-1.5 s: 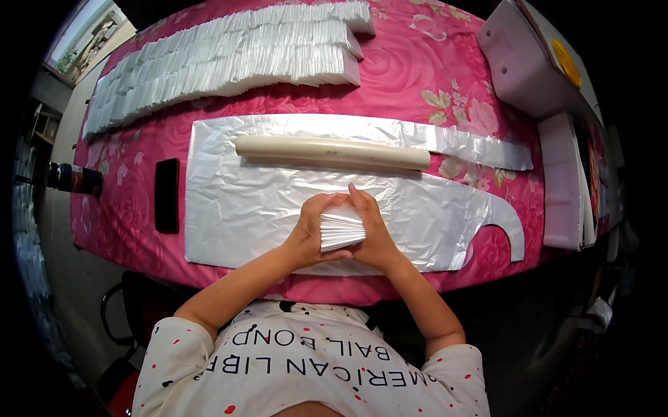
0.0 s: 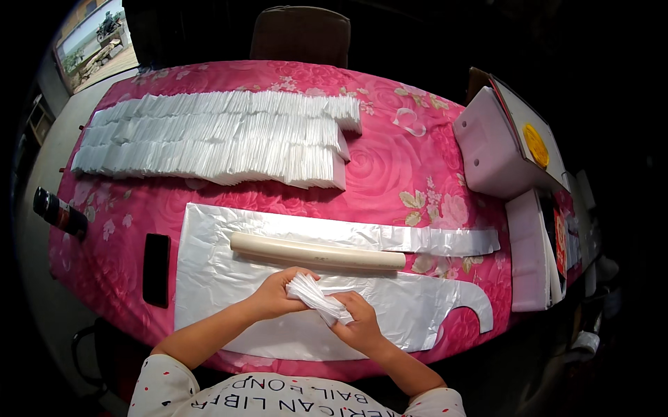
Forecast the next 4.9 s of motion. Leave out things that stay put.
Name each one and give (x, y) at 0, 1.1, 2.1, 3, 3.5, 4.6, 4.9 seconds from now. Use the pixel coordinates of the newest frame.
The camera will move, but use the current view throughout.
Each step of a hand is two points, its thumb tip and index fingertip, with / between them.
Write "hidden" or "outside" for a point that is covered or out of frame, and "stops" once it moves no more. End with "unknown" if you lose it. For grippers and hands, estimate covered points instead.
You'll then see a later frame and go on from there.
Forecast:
cream plastic pipe: (317, 253) (317, 253) (317, 253) (309, 298) (343, 298) (371, 302) (363, 303)
bundle of folded white bags: (318, 298) (352, 143) stops
left hand: (313, 309)/(316, 277) (290, 300)/(288, 263) (290, 315)/(294, 288) (321, 350)/(321, 314) (354, 354)/(358, 314) (371, 361)/(383, 335) (364, 360)/(372, 337)
right hand: (329, 319)/(328, 297) (355, 166)/(360, 143) (363, 187)/(374, 166) (353, 327)/(358, 302) (466, 291)/(480, 280) (408, 219)/(406, 211) (376, 294)/(378, 277)

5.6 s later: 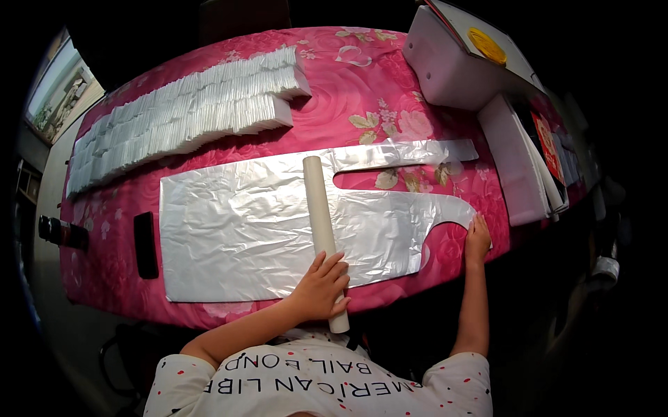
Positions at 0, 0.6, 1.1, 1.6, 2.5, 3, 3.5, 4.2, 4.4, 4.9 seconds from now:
cream plastic pipe: (325, 243) (331, 242) (329, 241) (339, 245) (331, 244) (331, 244) (331, 244) (331, 244) (322, 248) (218, 266)
thin white plastic bag: (292, 224) (292, 225) (271, 226) (266, 228) (263, 228) (257, 224) (264, 225) (256, 229) (251, 229) (213, 231)
left hand: (348, 299)/(346, 281) (335, 265)/(337, 254) (196, 253)/(196, 247) (323, 256)/(322, 224) (321, 260)/(316, 226) (324, 259)/(318, 226) (329, 259)/(324, 225) (288, 170)/(309, 177) (266, 179)/(284, 182) (165, 289)/(174, 281)
right hand: (472, 222)/(475, 215) (330, 287)/(333, 273) (334, 320)/(351, 313) (341, 323)/(352, 320) (375, 143)/(369, 136) (389, 110)/(373, 95) (193, 266)/(187, 241) (347, 265)/(339, 236) (328, 274)/(318, 239) (233, 285)/(217, 261)

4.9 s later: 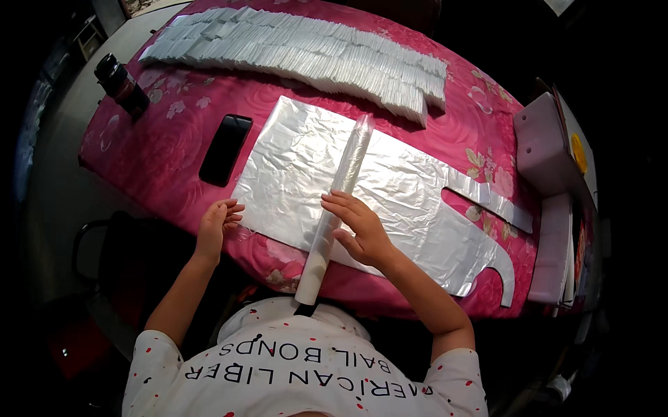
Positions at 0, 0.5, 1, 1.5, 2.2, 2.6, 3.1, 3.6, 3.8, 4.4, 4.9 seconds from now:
cream plastic pipe: (332, 212) (301, 202) (304, 203) (311, 202) (313, 205) (273, 190) (252, 179) (287, 184) (298, 197) (311, 251) (305, 254)
thin white plastic bag: (308, 175) (280, 177) (284, 172) (286, 174) (293, 172) (281, 167) (261, 151) (305, 160) (318, 169) (342, 220) (332, 232)
left hand: (223, 204)/(236, 200) (230, 241)/(234, 222) (243, 210)/(248, 206) (287, 128)/(295, 116) (275, 248)/(286, 202) (239, 223)/(236, 187) (248, 265)/(235, 233) (267, 278)/(284, 262) (259, 284)/(290, 279) (279, 270)/(283, 285) (275, 286)/(277, 290)
right hand: (330, 236)/(323, 205) (299, 214)/(292, 181) (299, 227)/(298, 191) (308, 236)/(309, 197) (313, 239)/(317, 199) (239, 211)/(239, 176) (232, 173)/(237, 144) (283, 155)/(297, 143) (300, 174)/(304, 157) (385, 179)/(388, 175) (381, 192)/(375, 194)

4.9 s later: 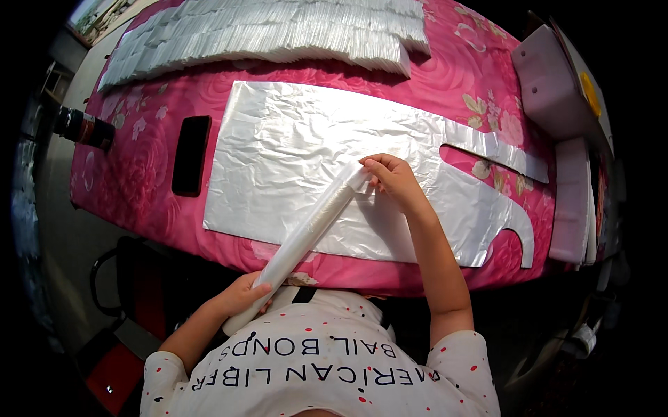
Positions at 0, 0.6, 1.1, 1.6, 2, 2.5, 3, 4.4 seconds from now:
cream plastic pipe: (295, 247) (299, 259) (325, 239) (345, 213) (344, 216) (419, 195) (376, 164) (375, 133)
thin white plastic bag: (320, 217) (373, 194) (380, 186) (374, 176) (366, 176) (356, 201) (355, 207) (362, 188)
left hand: (272, 286)/(277, 286) (262, 296)/(267, 289) (292, 254)/(298, 228) (337, 281)/(354, 241) (346, 292)/(357, 250) (341, 282)/(359, 239) (335, 284)/(358, 259) (348, 226)/(344, 190)
right hand: (367, 162)/(362, 164) (431, 140)/(431, 143) (427, 132)/(425, 134) (405, 127)/(405, 122) (359, 230)/(352, 206) (432, 215)/(435, 191) (389, 177)/(382, 154) (370, 208)/(369, 218)

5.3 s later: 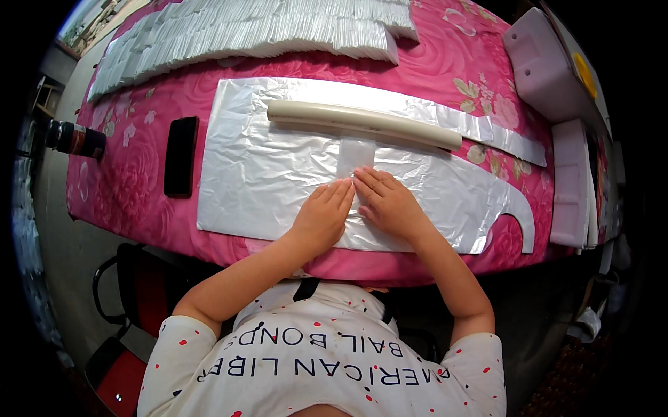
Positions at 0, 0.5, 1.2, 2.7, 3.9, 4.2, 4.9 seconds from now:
cream plastic pipe: (365, 122) (365, 122) (365, 122) (365, 122) (365, 122) (363, 136) (401, 197)
thin white plastic bag: (355, 172) (347, 206) (346, 186) (288, 219) (415, 65) stops
thin white plastic bag: (318, 164) (318, 164) (318, 164) (318, 164) (318, 164) (318, 164) (373, 173)
left hand: (343, 215)/(350, 186) (324, 238)/(348, 216) (336, 200)/(315, 161) (255, 276)/(264, 275) (285, 254)/(289, 242) (309, 246)/(314, 221) (400, 241)/(404, 193)
right hand: (366, 207)/(357, 182) (365, 227)/(352, 219) (355, 189)/(362, 203) (260, 230)/(267, 194) (413, 72)/(431, 70) (399, 170)/(407, 148) (515, 217)/(522, 208)

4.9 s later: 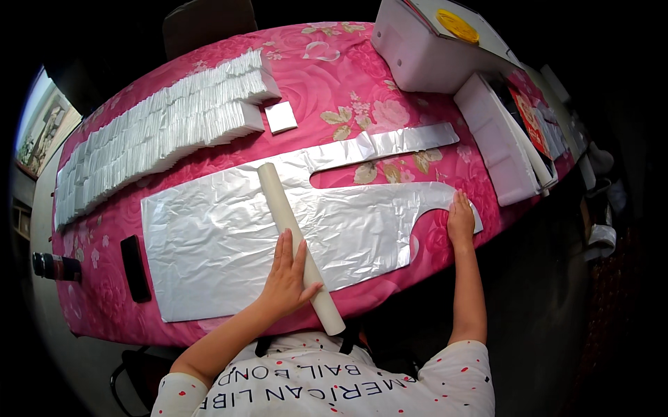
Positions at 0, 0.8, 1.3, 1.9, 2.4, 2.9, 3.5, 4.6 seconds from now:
cream plastic pipe: (299, 248) (304, 241) (320, 243) (324, 248) (313, 249) stops
thin white plastic bag: (277, 235) (265, 237) (250, 240) (245, 237) stops
left hand: (321, 284)/(305, 242) (291, 268)/(295, 270) (198, 278)/(202, 278) (306, 256)/(301, 225) (305, 259)/(297, 229) (308, 261)/(298, 226) (312, 259)/(303, 226) (313, 262)/(302, 227)
right hand: (450, 204)/(454, 192) (305, 308)/(309, 300) (327, 319)/(347, 312) (331, 321)/(350, 316) (308, 167)/(300, 179) (455, 121)/(448, 111) (171, 259)/(166, 244) (385, 135)/(404, 114)

